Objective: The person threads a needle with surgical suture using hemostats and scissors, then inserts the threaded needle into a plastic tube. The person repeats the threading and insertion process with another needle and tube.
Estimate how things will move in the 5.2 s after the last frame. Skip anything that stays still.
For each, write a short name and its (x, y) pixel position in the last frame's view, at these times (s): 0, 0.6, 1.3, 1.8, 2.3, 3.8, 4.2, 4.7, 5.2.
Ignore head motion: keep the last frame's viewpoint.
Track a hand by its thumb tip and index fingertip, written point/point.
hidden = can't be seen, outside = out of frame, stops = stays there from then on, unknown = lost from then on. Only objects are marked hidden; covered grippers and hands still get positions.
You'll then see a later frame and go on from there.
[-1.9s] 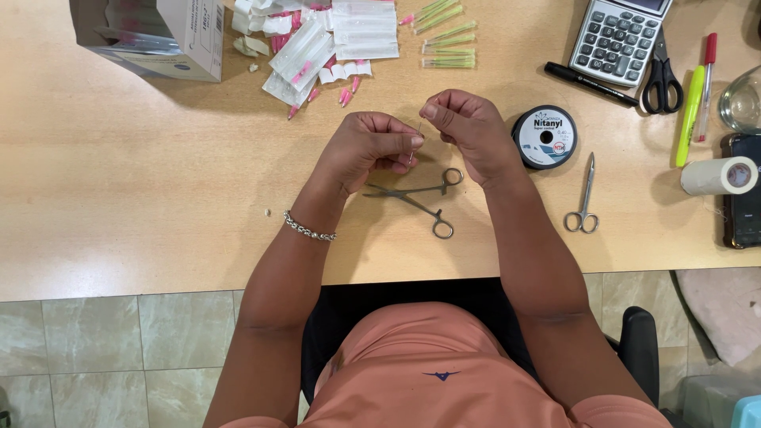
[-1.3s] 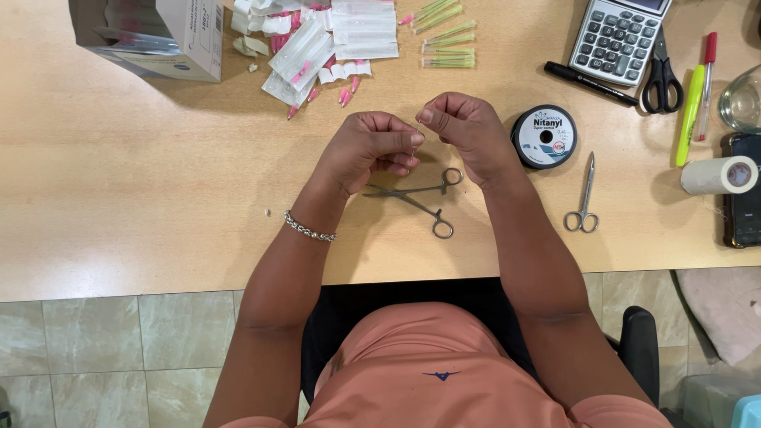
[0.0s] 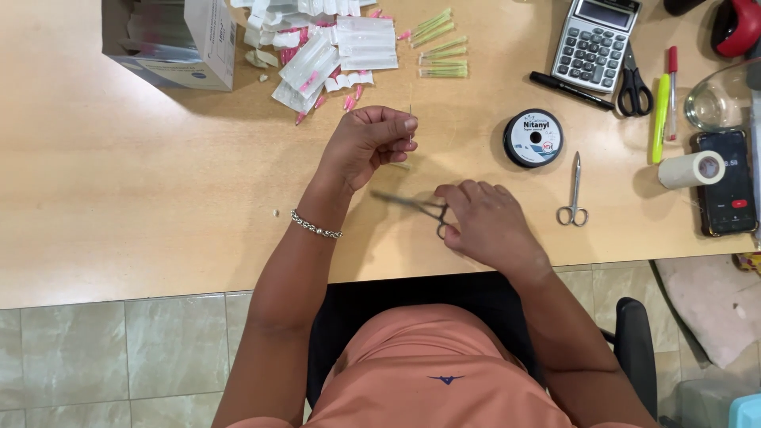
curved steel hemostat: (422, 207) (452, 143) (428, 128) (427, 129) stops
left hand: (415, 124)/(411, 122) (410, 114)/(405, 109) (417, 125)/(413, 113) (417, 127)/(414, 110) (418, 122)/(416, 107) (411, 128)/(414, 120) stops
right hand: (447, 233)/(443, 196) (456, 191)/(437, 187) (472, 157)/(422, 177) (466, 163)/(431, 185) (442, 163)/(441, 189) (457, 156)/(426, 191) (449, 157)/(430, 190) (436, 163)/(435, 191) (444, 157)/(438, 191)

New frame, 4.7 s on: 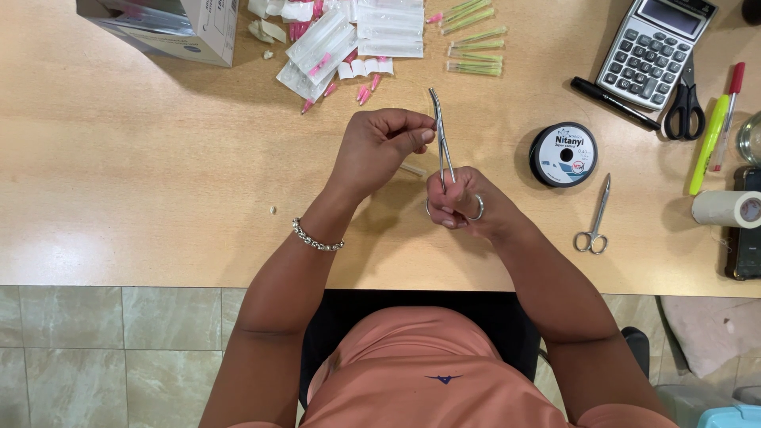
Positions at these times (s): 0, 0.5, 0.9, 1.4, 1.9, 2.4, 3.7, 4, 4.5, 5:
curved steel hemostat: (444, 150) (445, 150) (460, 143) (448, 149) (445, 151) (447, 150) (451, 165) stops
thin needle with suture thread: (434, 126) (435, 126) (435, 124) (435, 120) (437, 128) (435, 127) (426, 134) stops
left hand: (430, 134)/(434, 125) (430, 136)/(435, 126) (437, 134)/(435, 120) (435, 129)/(434, 118) (434, 135)/(436, 125) (431, 133)/(434, 121) (425, 142)/(429, 131) stops
right hand: (455, 184)/(448, 208) (465, 180)/(452, 209) (504, 168)/(442, 197) (490, 183)/(434, 205) (479, 182)/(437, 206) (470, 185)/(445, 208) (446, 223)/(465, 213) stops

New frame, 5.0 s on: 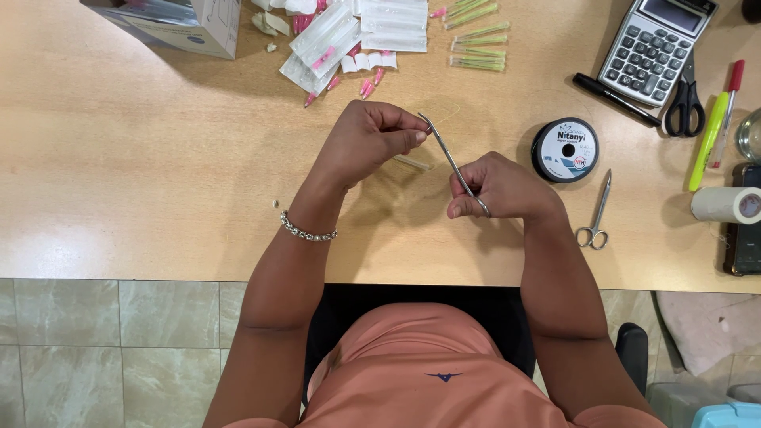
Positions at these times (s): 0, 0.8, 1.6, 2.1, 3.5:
curved steel hemostat: (451, 160) (450, 160) (446, 161) (458, 180) (495, 205)
thin needle with suture thread: (427, 131) (427, 130) (425, 129) (429, 136) (455, 122)
left hand: (423, 138)/(430, 126) (424, 138)/(430, 126) (425, 138)/(426, 125) (423, 146)/(430, 128) (450, 131)/(457, 124)
right hand: (445, 217)/(464, 209) (439, 216)/(466, 208) (435, 213)/(463, 206) (445, 252)/(479, 221) (473, 109)/(468, 111)

